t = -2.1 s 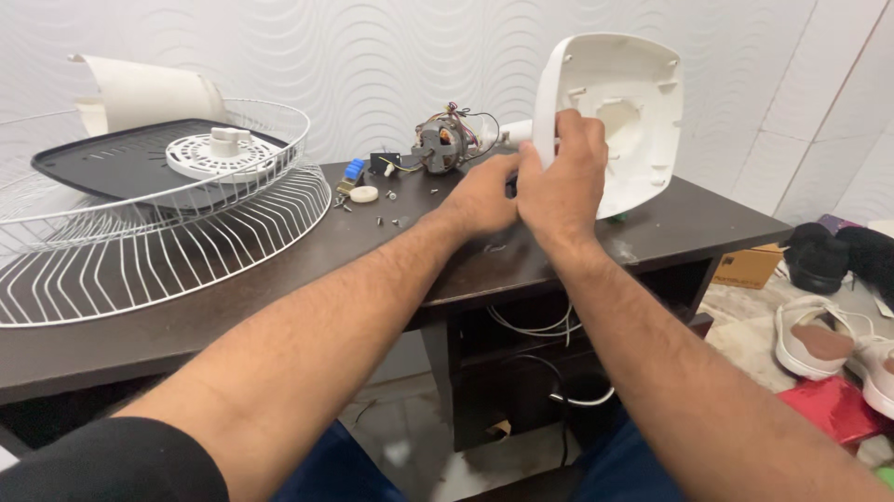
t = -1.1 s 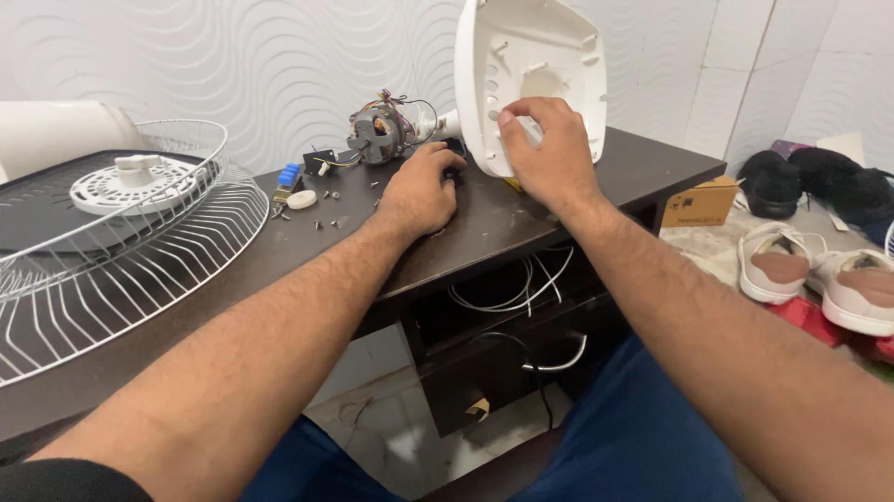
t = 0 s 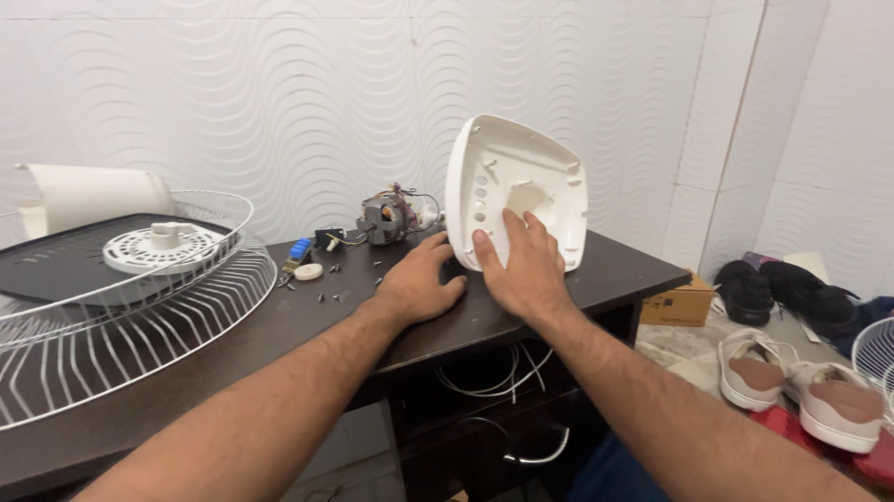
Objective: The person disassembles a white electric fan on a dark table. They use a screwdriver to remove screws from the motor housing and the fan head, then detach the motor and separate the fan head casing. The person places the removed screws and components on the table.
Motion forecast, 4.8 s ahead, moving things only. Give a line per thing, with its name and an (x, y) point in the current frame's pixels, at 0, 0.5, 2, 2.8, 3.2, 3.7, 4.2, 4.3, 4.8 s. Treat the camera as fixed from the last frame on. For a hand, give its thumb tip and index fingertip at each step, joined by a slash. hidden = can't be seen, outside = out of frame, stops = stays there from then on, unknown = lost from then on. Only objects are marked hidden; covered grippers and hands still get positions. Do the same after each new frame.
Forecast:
white plastic fan base: (517, 195) (520, 190) (506, 215) (506, 215) (506, 215) (501, 202) (491, 206) (491, 207) (488, 215)
black switch block with blue buttons: (298, 254) hidden hidden (344, 183) (453, 138) (509, 201) (462, 207) (459, 207) (452, 217)
left hand: (462, 285)/(458, 251) (389, 213)/(392, 204) (301, 262)/(301, 247) (325, 198)/(316, 193) (423, 174)/(410, 155) (438, 222)/(432, 191) (425, 223)/(425, 202) (427, 218)/(426, 203) (448, 215)/(421, 205)
right hand: (479, 240)/(511, 213) (519, 215)/(538, 183) (356, 282)/(362, 279) (356, 264)/(361, 251) (466, 135)/(466, 149) (502, 181)/(511, 212) (446, 202)/(479, 233) stops

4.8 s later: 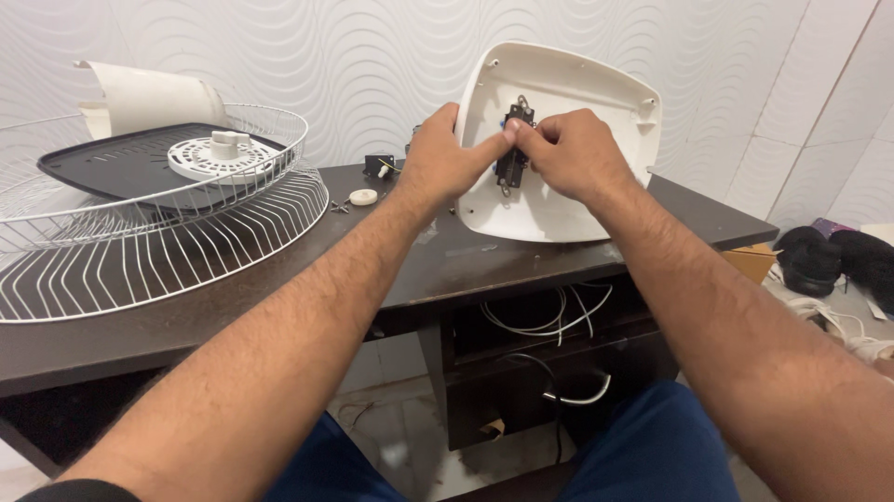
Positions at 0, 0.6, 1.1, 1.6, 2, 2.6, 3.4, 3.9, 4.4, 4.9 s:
left hand: (512, 140)/(480, 130) (504, 156)/(477, 119) (507, 143)/(479, 135) (500, 137)/(471, 134) (435, 93)/(425, 129) (342, 164)/(346, 162) (366, 165)/(374, 183) (335, 151)/(345, 173) (337, 201)/(326, 195) (289, 91)/(285, 91)
right hand: (513, 127)/(534, 165) (519, 136)/(521, 150) (523, 142)/(527, 160) (541, 117)/(543, 116) (506, 120)/(519, 101) (344, 221)/(339, 188) (366, 219)/(357, 202) (352, 203)/(359, 192) (362, 198)/(364, 177) (351, 199)/(358, 200)

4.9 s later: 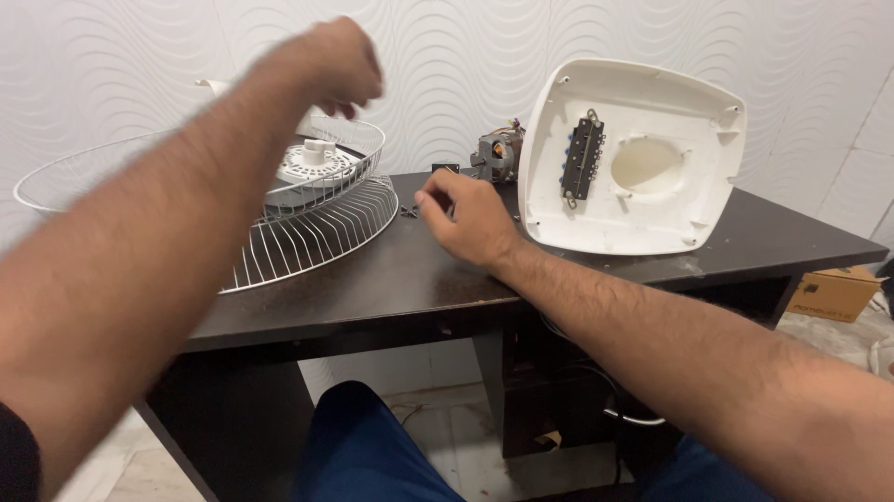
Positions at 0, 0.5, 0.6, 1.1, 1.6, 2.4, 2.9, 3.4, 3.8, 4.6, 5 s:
black plastic cover plate: (282, 179) (282, 179) (282, 179) (282, 179) (282, 179) (258, 163) (249, 129) (248, 150) (255, 162) stops
white perforated disc with knob: (316, 162) (316, 162) (316, 162) (316, 162) (316, 162) (316, 162) (296, 142) (294, 154) (306, 159) stops
left hand: (371, 96)/(368, 96) (321, 139)/(310, 133) (317, 124)/(304, 120) (319, 141)/(307, 134) (316, 113)/(292, 107) (247, 148)/(214, 139) (234, 79)/(221, 70) (215, 123)/(193, 121) (265, 114)/(250, 104) (443, 194)/(452, 187) (447, 209)/(452, 209)
right hand: (422, 197)/(428, 199) (416, 209)/(425, 213) (416, 209)/(425, 214) (418, 211)/(425, 214) (416, 212)/(423, 215) (414, 212)/(424, 214) (415, 214)/(424, 216) (416, 216)/(426, 218) (413, 213)/(422, 213) (424, 253)/(433, 252) (425, 252)/(434, 252)

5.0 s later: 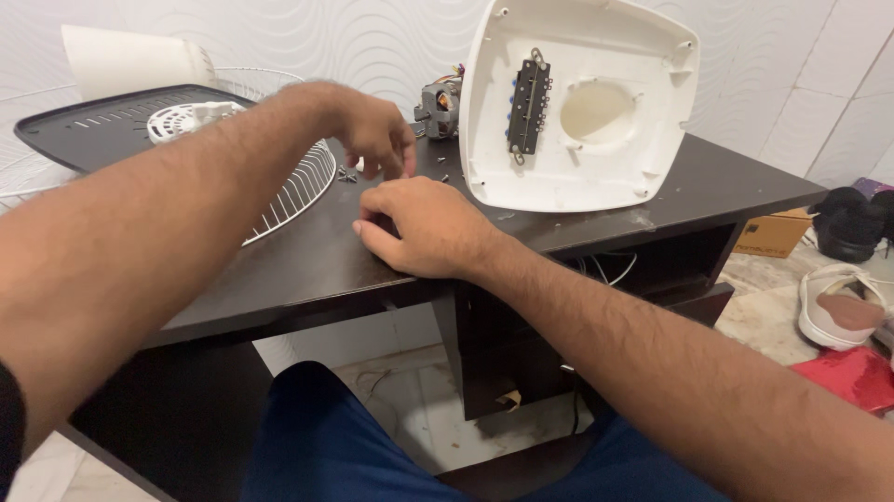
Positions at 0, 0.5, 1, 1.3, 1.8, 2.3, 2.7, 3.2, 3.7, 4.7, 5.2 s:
small metal screw: (409, 174) (409, 140) (365, 129) (386, 121) (539, 27) (531, 47) (530, 51) (529, 54) stops
left hand: (394, 176)/(401, 175) (406, 141)/(409, 152) (374, 124)/(371, 141) (401, 110)/(391, 129) (517, 12)/outside (540, 93)/(502, 68) stops
right hand: (365, 230)/(377, 228) (367, 193)/(374, 196) (386, 156)/(392, 129) (410, 117)/(407, 109) (551, 31)/(561, 39) (546, 49)/(562, 52) (545, 50)/(561, 49) (547, 56)/(567, 63) (541, 54)/(560, 70) (542, 44)/(553, 64) (544, 52)/(568, 73)

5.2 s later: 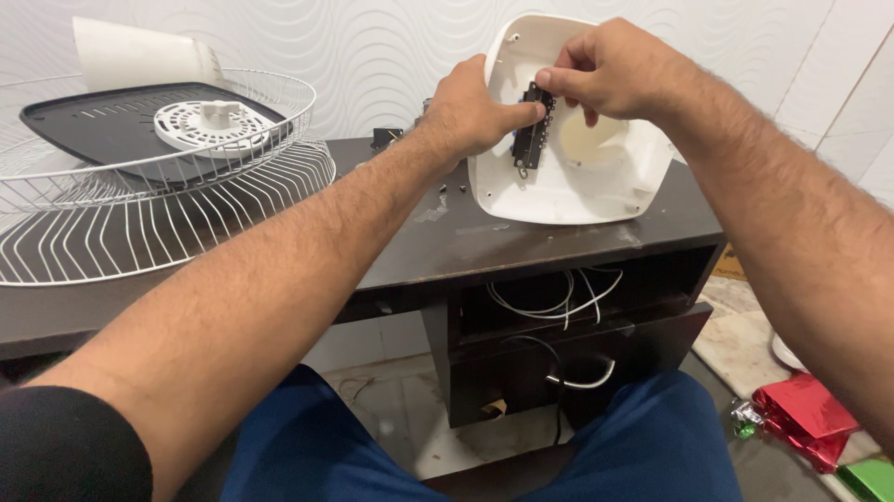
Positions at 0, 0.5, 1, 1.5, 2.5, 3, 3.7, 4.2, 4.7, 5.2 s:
white plastic fan base: (576, 121) (584, 120) (595, 115) (599, 113) (628, 105) (641, 100) (637, 107) (608, 120) (623, 102) (613, 115)
black switch block with blue buttons: (532, 127) (541, 124) (562, 121) (577, 120) (577, 120) (577, 120) (577, 120) (577, 120) (577, 120) (587, 115)
small metal screw: (541, 77) (557, 76) (575, 75) (595, 74) stops
yellow-handled screwdriver: hidden hidden hidden hidden (574, 190) (574, 190) (506, 192) (457, 194) (571, 132) (660, 95)
left hand: (540, 116)/(505, 86) (552, 112)/(513, 81) (572, 72)/(539, 81) (485, 162)/(493, 162) (495, 188)/(496, 184) (500, 185)/(502, 181) (574, 205)/(554, 184) (450, 218)/(449, 209) (561, 150)/(541, 116) (563, 100)/(546, 29)
right hand: (545, 75)/(565, 96) (557, 65)/(575, 96) (617, 58)/(612, 95) (601, 123)/(607, 135) (585, 203)/(595, 195) (617, 194)/(626, 184) (608, 204)/(613, 192) (556, 223)/(564, 210) (552, 173)/(571, 101) (644, 84)/(639, 77)

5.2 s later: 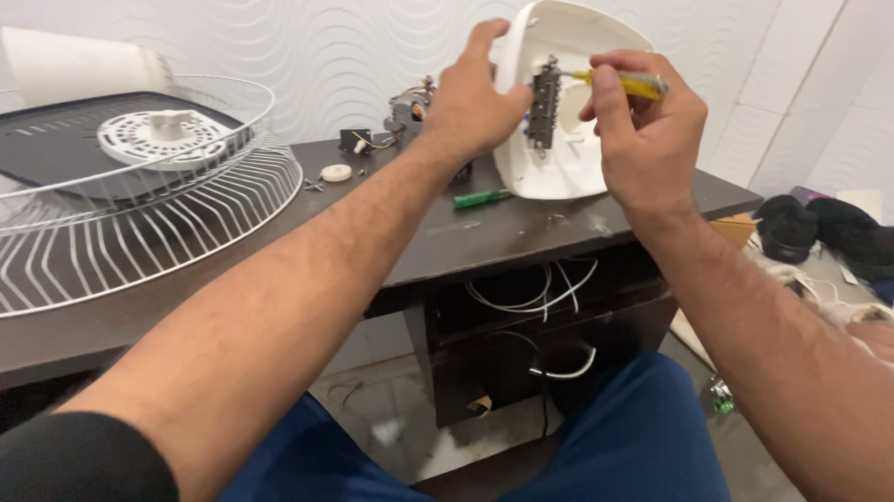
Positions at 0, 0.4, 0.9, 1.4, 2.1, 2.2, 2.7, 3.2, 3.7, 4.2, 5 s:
white plastic fan base: (576, 103) (560, 111) (561, 110) (565, 115) (562, 114) stops
yellow-handled screwdriver: (615, 81) (630, 67) (637, 45) (622, 43) (609, 43) (606, 44) (604, 46) (599, 50) (590, 48) (578, 36) (579, 53)
left hand: (525, 91)/(503, 21) (496, 80)/(482, 5) (524, 67)/(531, 1) (522, 85)/(532, 9) (521, 84)/(530, 10) (521, 84)/(531, 9) (520, 84)/(529, 9) (517, 84)/(525, 12) (516, 84)/(522, 12) stops
right hand: (600, 71)/(596, 65) (626, 57)/(652, 45) (646, 33)/(649, 34) (631, 31)/(633, 27) (617, 34)/(617, 27) (616, 35)/(617, 26) (610, 34)/(620, 38) (605, 37)/(624, 31) (588, 32)/(618, 26) (579, 21)/(603, 19) (580, 40)/(605, 37)

